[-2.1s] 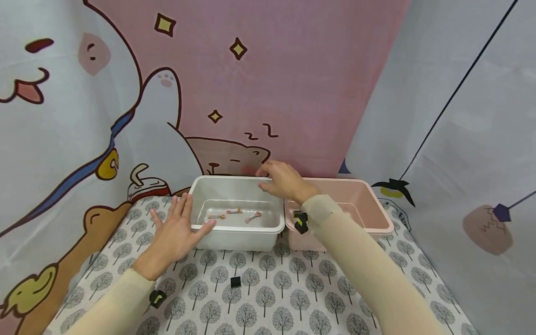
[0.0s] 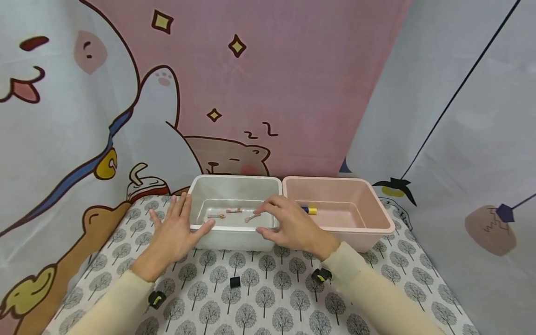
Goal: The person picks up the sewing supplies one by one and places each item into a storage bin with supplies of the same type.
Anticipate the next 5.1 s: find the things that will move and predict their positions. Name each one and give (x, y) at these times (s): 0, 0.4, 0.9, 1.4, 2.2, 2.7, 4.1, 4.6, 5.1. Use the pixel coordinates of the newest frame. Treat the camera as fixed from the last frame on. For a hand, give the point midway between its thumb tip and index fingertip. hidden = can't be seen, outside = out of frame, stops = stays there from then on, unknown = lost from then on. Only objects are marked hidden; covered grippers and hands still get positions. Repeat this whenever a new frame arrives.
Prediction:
black thread spool: (235, 282) (235, 282) (235, 282) (235, 282) (235, 282) (235, 282) (242, 278) (249, 272) (257, 261)
right hand: (262, 223) (257, 239) (253, 256) (246, 277) (241, 288) (236, 293) (243, 282) (249, 274) (258, 264)

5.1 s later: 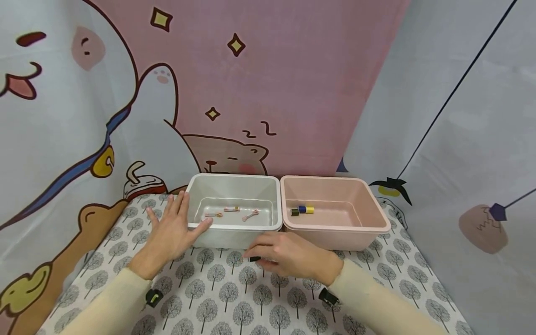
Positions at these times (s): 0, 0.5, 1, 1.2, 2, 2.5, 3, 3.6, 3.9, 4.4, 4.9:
black thread spool: (255, 259) (266, 249) (280, 235) (288, 226) (305, 207) (317, 197) (325, 188) (328, 185) (330, 183) (331, 180) (326, 198)
right hand: (256, 262) (268, 252) (282, 237) (289, 228) (307, 211) (320, 199) (329, 191) (332, 187) (334, 185) stops

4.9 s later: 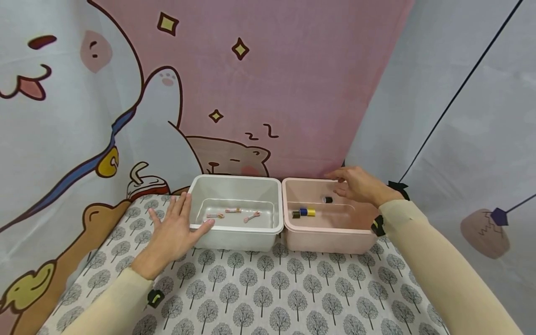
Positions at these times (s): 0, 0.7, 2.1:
black thread spool: (327, 200) (320, 214) (320, 214)

